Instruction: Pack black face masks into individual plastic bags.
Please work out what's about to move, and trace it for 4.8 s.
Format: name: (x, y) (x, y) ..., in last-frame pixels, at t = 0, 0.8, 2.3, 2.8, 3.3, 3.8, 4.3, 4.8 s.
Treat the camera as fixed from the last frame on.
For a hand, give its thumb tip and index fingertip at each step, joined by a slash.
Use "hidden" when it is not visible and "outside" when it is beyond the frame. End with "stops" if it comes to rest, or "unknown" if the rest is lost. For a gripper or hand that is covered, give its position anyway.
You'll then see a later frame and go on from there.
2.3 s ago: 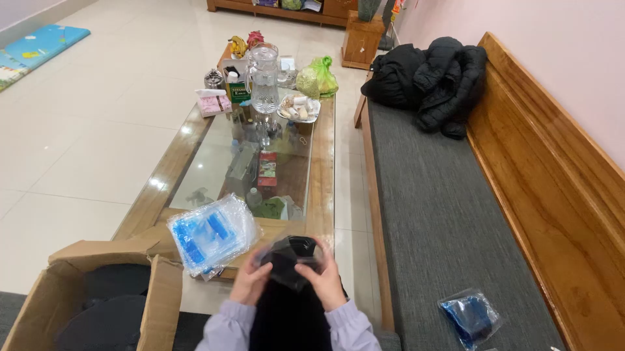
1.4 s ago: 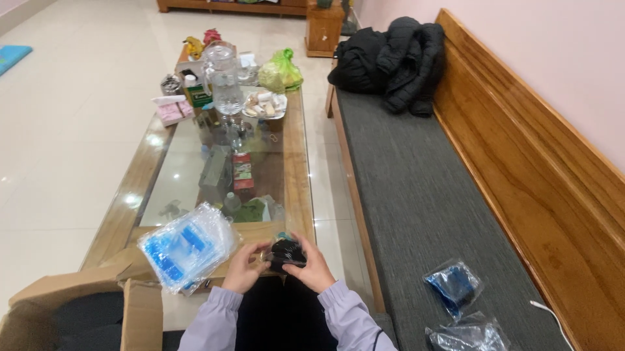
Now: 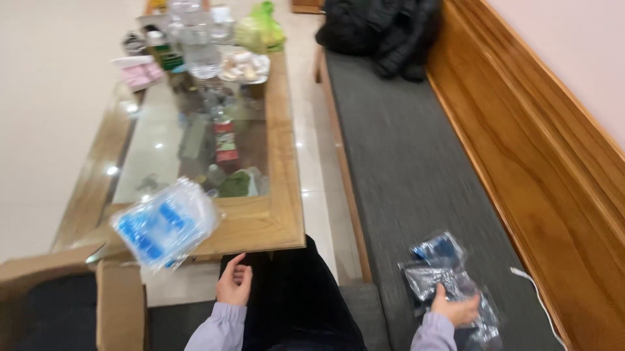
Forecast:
black mask in clear plastic bag: (435, 283) hidden hidden hidden (413, 278) stops
thick stack of black masks: outside outside (59, 340) outside (241, 238) (262, 220) (261, 225) (260, 225)
left hand: (248, 267)/(244, 254) outside (53, 336)/(6, 344) outside (236, 244)/(233, 227) (260, 229)/(256, 205) (253, 238)/(259, 207) (258, 236)/(252, 212)
right hand: (439, 286)/(478, 294) (289, 285)/(282, 283) (286, 281)/(280, 280) (288, 281)/(282, 280) (255, 255)/(262, 213) (269, 228)/(274, 211) (271, 230)/(267, 214) (270, 229)/(267, 217)

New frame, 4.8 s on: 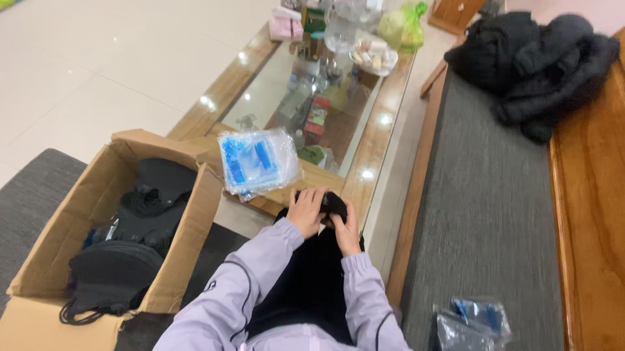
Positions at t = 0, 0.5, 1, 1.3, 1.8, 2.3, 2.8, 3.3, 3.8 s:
thick stack of black masks: (329, 204) (336, 204) (332, 200) (332, 200) (333, 201) (341, 211) (309, 226) (320, 226) (332, 204)
thin bunch of black masks: hidden hidden (123, 266) (124, 268) (105, 277) (267, 210) (307, 213) hidden hidden
left hand: (323, 213)/(328, 189) (269, 243)/(270, 210) (110, 273)/(102, 237) (110, 272)/(110, 245) (91, 275)/(87, 264) (261, 199)/(260, 192) (299, 202)/(301, 193) (310, 231)/(320, 210) (326, 213)/(337, 186)
right hand: (335, 212)/(337, 201) (342, 212)/(358, 201) (342, 214)/(352, 202) (341, 213)/(350, 203) (344, 214)/(351, 203) (349, 221)/(355, 200) (325, 237)/(332, 215) (319, 236)/(341, 205) (330, 214)/(342, 198)

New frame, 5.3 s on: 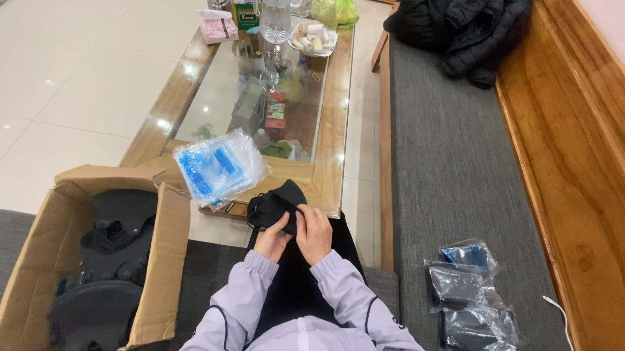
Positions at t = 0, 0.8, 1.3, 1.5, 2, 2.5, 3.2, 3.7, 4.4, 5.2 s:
black face mask: (290, 198) (321, 186) (321, 191) (321, 191) (321, 191) (321, 191) (321, 191) (321, 191) (321, 191) hidden
black face mask: hidden hidden hidden hidden hidden hidden (289, 205) (288, 202) (287, 205) (321, 192)
left hand: (289, 212)/(284, 204) (278, 217)/(275, 211) (284, 222)/(276, 212) (286, 219)/(278, 209) (287, 222)/(287, 216) (288, 224)/(284, 212) (288, 222)/(278, 209) (287, 222)/(279, 210) (288, 225)/(280, 213) (282, 223)/(279, 215)
right hand: (299, 213)/(296, 206) (334, 191)/(336, 191) (319, 206)/(325, 191) (319, 208)/(324, 193) (289, 221)/(304, 196) (294, 224)/(304, 201) (296, 219)/(296, 213) (296, 221)/(293, 206) (296, 221)/(294, 217) (329, 200)/(340, 196)

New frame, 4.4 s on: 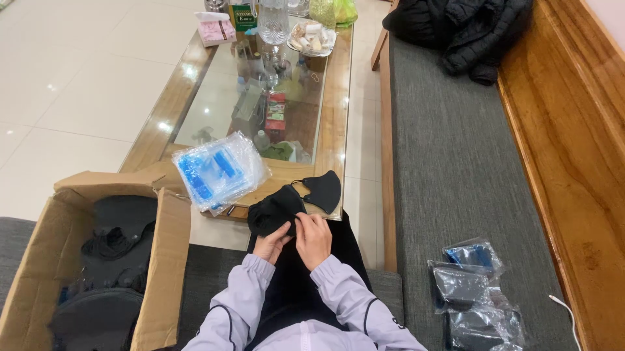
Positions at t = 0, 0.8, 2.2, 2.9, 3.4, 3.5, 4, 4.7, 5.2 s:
black face mask: (288, 204) (322, 190) (324, 191) (324, 191) (324, 191) (324, 191) hidden hidden hidden
black face mask: hidden hidden hidden (295, 211) (295, 217) (294, 218) (330, 191) stops
left hand: (290, 224)/(282, 212) (284, 222)/(280, 214) (292, 223)/(281, 208) (288, 224)/(285, 214) (288, 224)/(286, 213) (286, 221)/(286, 210) (279, 218)/(281, 212) (282, 219)/(283, 210) (288, 220)/(285, 212)
right hand: (298, 220)/(296, 215) (330, 198)/(342, 194) (301, 221)/(301, 203) (295, 226)/(294, 219) (300, 222)/(295, 218) (304, 216)/(298, 215) (330, 201)/(333, 200) (328, 205)/(334, 195) (328, 203)/(333, 193)

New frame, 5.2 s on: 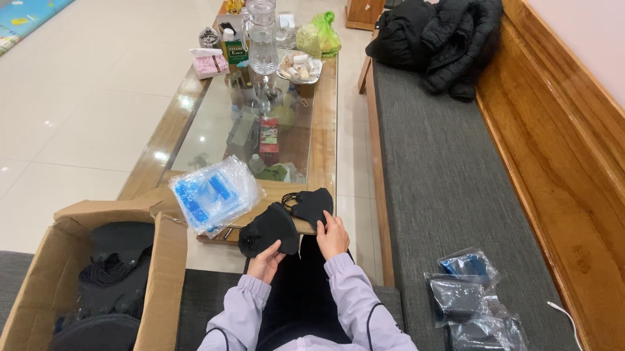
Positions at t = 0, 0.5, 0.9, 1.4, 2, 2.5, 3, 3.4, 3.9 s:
black face mask: hidden hidden hidden hidden (282, 221) (304, 206) (312, 207) stops
right hand: (319, 222)/(324, 212) (320, 222)/(324, 212) (299, 224)/(297, 213) (286, 233)/(293, 214) (286, 242)/(284, 237) (313, 219)/(314, 216) (321, 216)/(330, 210) (316, 223)/(322, 211) (300, 236)/(297, 226)

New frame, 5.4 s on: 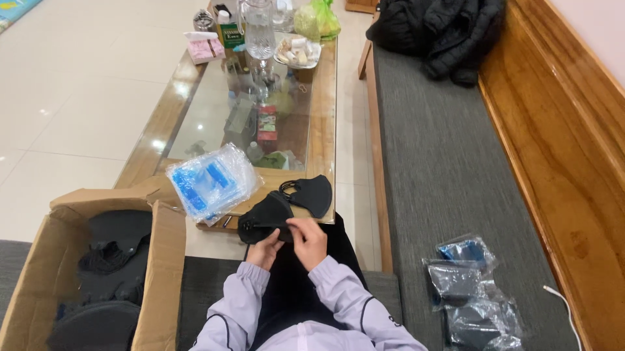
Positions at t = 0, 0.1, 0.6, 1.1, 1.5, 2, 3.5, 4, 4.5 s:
black face mask: (272, 211) (280, 205) (311, 195) (312, 196) (312, 196) (312, 196) (312, 196) (312, 196) hidden
black face mask: hidden hidden hidden hidden hidden hidden (279, 215) (273, 217) (309, 194)
right hand: (290, 224)/(285, 221) (301, 214)/(299, 211) (317, 207)/(325, 205) (306, 213)/(308, 197) (306, 214)/(309, 200) (306, 215)/(308, 200) (284, 237)/(281, 232) (287, 232)/(282, 229) (314, 207)/(315, 206)

